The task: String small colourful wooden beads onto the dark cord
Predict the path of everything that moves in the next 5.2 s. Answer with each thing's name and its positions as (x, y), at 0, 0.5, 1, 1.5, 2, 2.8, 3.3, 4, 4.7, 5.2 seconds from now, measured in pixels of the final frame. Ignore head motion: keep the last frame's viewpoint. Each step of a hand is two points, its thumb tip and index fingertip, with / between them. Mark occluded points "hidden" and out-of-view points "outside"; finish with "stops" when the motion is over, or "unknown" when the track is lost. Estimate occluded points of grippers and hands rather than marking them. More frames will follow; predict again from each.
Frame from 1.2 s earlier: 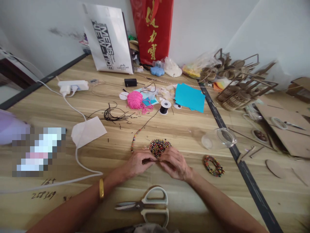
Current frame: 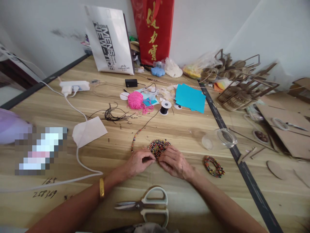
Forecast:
left hand: (154, 161)/(155, 162) (154, 160)/(155, 162) (155, 158)/(157, 159) stops
right hand: (160, 163)/(159, 164) (161, 160)/(160, 161) (163, 159)/(161, 159) (164, 157)/(163, 156) (164, 157)/(162, 156) (163, 158)/(161, 157) (163, 157)/(161, 156) (163, 157)/(161, 156) stops

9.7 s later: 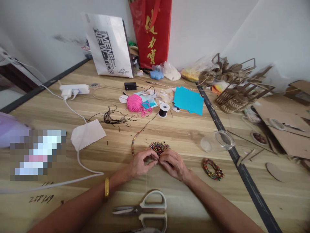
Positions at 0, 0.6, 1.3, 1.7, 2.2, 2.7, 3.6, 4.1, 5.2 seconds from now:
left hand: (156, 162)/(157, 161) (157, 161)/(157, 162) (153, 153)/(153, 154) (154, 154)/(153, 156) (156, 160)/(156, 162) stops

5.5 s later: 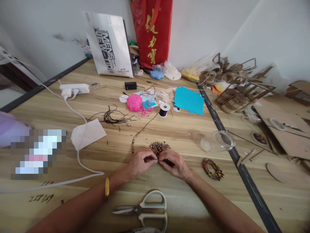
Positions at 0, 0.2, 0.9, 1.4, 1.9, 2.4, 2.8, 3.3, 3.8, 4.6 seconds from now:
left hand: (156, 160)/(156, 162) (156, 161)/(156, 162) (156, 159)/(158, 160) (158, 163)/(158, 160) (154, 161)/(158, 160) (157, 160)/(158, 162) (159, 161)/(159, 163) (158, 162)/(157, 165) (157, 163)/(156, 165) (152, 152)/(150, 154)

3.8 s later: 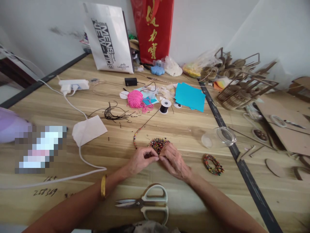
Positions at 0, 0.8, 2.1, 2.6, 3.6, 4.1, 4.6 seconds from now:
left hand: (158, 159)/(157, 160) (153, 148)/(151, 150) (156, 160)/(157, 162) stops

